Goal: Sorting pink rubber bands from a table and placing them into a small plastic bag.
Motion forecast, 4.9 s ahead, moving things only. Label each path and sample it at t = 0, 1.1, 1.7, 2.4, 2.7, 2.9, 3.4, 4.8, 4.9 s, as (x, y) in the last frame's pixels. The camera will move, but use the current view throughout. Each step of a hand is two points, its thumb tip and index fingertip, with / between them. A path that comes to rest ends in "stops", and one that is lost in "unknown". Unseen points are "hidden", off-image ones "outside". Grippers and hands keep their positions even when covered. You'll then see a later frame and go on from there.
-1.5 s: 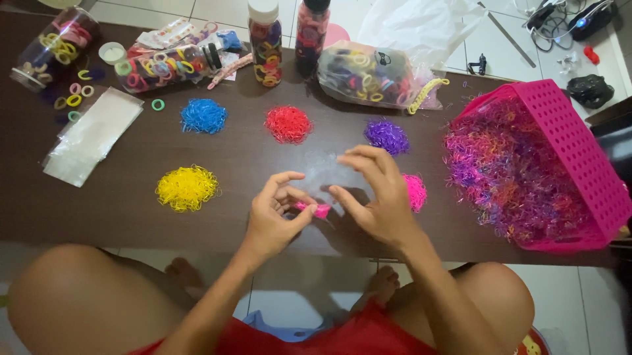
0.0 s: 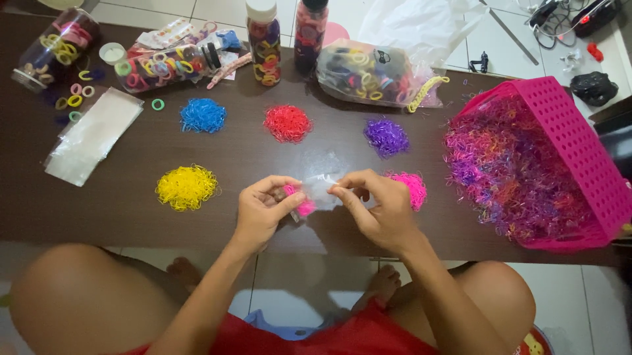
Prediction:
small clear plastic bag of pink rubber bands: (310, 196) (312, 196) (318, 193) (309, 183) (305, 180) (306, 180) (307, 181) (322, 196) (321, 197)
left hand: (306, 198)/(300, 183) (306, 197)/(295, 167) (309, 200)/(302, 176) (316, 209)/(297, 162) (312, 205)/(291, 160) (313, 206)/(292, 160) (314, 208)/(293, 161) (322, 223)/(316, 177) (320, 223)/(315, 179)
right hand: (336, 188)/(338, 188) (343, 187)/(335, 189) (347, 199)/(337, 178) (396, 152)/(390, 142) (409, 171)/(407, 167) (428, 174)/(420, 174) (396, 174)/(397, 169) (334, 216)/(328, 202) (333, 213)/(327, 199)

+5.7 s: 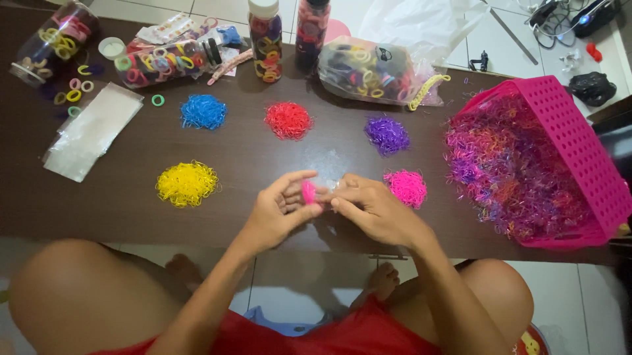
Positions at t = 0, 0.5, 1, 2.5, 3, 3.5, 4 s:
left hand: (320, 212)/(315, 169) (316, 203)/(314, 182) (319, 205)/(318, 187) stops
right hand: (335, 202)/(327, 214) (337, 205)/(333, 188) (340, 202)/(326, 191) (330, 213)/(313, 197) (327, 212)/(311, 197) (334, 203)/(321, 190) (335, 207)/(321, 199)

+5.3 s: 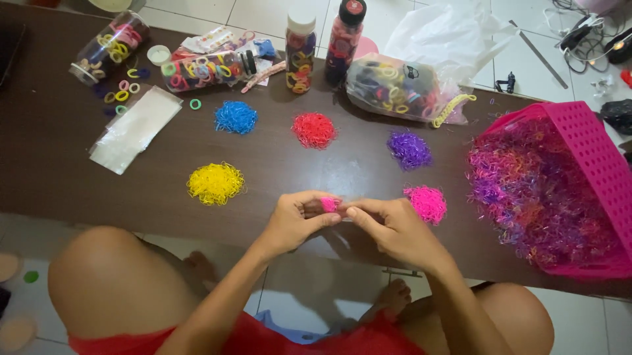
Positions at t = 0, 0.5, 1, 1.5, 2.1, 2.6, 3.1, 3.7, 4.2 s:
small clear plastic bag of pink rubber bands: (335, 206) (336, 203) (336, 202) (334, 207) (332, 208) (326, 197) stops
left hand: (341, 220)/(340, 199) (341, 218)/(339, 196) (341, 219)/(341, 196) (337, 210)/(339, 197) (336, 209)/(339, 200) (326, 194)/(331, 184) stops
right hand: (356, 212)/(343, 213) (363, 208)/(348, 204) (369, 200)/(355, 191) (357, 202)/(337, 194) (351, 211)/(335, 201) (430, 166)/(416, 157) (406, 190)/(416, 180) (403, 188)/(413, 190) (397, 194)/(403, 194)

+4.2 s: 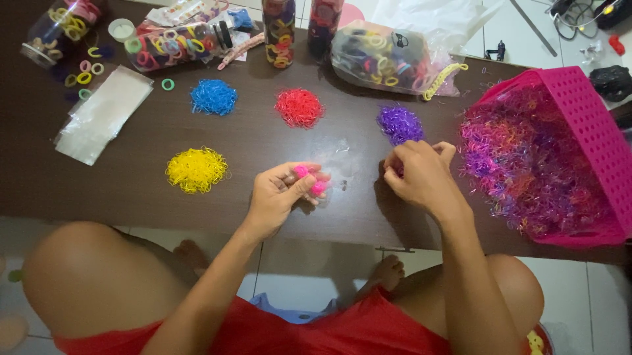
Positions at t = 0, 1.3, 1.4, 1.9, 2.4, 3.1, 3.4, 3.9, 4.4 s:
small clear plastic bag of pink rubber bands: (316, 178) (318, 179) (318, 179) (324, 179) (335, 184) (334, 181) (332, 180) (328, 184) (324, 187)
left hand: (312, 174)/(317, 165) (314, 176)/(319, 167) (315, 176)/(319, 167) (324, 186)/(325, 169) (330, 196)/(330, 176) (329, 192)/(329, 173) (327, 190)/(328, 169) (327, 193)/(328, 173) (329, 196)/(329, 176)
right hand: (388, 172)/(395, 172) (385, 174)/(392, 175) (386, 174)/(392, 174) (388, 159)/(391, 159) (375, 175)/(374, 169) (375, 168)/(374, 163) (378, 168)/(377, 163) (368, 176)/(348, 181) (346, 193)/(329, 185)

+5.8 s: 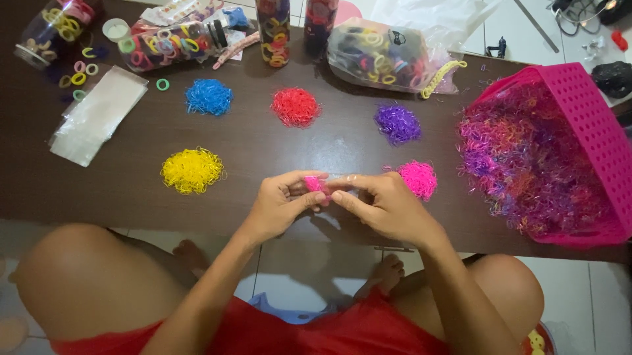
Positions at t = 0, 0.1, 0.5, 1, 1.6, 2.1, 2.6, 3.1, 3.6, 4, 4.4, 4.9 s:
small clear plastic bag of pink rubber bands: (322, 187) (321, 187) (321, 187) (321, 187) (321, 187) (322, 186) (321, 186) (320, 187) (319, 187) (318, 186) (308, 175) (308, 172)
left hand: (325, 196)/(326, 174) (324, 197)/(325, 175) (324, 196)/(325, 175) (325, 196)/(326, 175) (325, 196)/(325, 175) (324, 195)/(325, 174) (324, 195)/(325, 174) (325, 196)/(324, 175) (323, 196)/(324, 175) (324, 195)/(324, 173) (308, 177)/(309, 161) (305, 180)/(309, 160)
right hand: (341, 197)/(328, 186) (342, 197)/(329, 186) (340, 197)/(328, 186) (339, 198)/(327, 186) (338, 199)/(326, 187) (340, 198)/(329, 184) (341, 194)/(331, 185) (336, 201)/(325, 190) (334, 206)/(319, 192) (340, 202)/(328, 189) (413, 156)/(414, 145) (439, 186)/(437, 168)

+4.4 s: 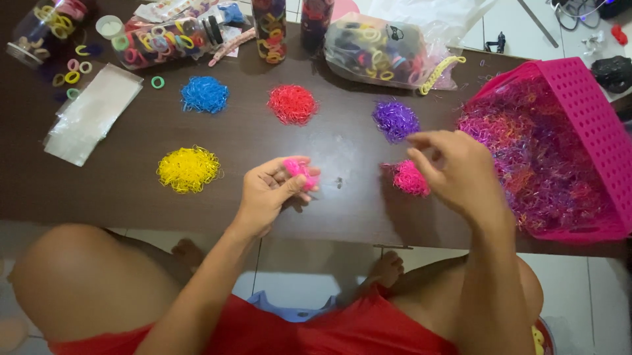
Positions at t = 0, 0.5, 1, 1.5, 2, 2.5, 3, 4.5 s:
small clear plastic bag of pink rubber bands: (305, 174) (305, 171) (306, 173) (307, 172) (307, 173) (309, 172) (319, 179) (315, 188)
left hand: (305, 176)/(305, 160) (302, 179)/(305, 159) (303, 176)/(304, 160) (303, 175)/(305, 159) (304, 176)/(306, 161) (304, 177)/(306, 159) (320, 189)/(319, 170) (320, 195)/(322, 177)
right hand: (410, 154)/(411, 143) (436, 183)/(434, 166) (432, 173)/(428, 169) (418, 174)/(417, 170) (394, 171)/(389, 165) (377, 170)/(374, 167) (369, 166)/(369, 167) (333, 219)/(316, 193)

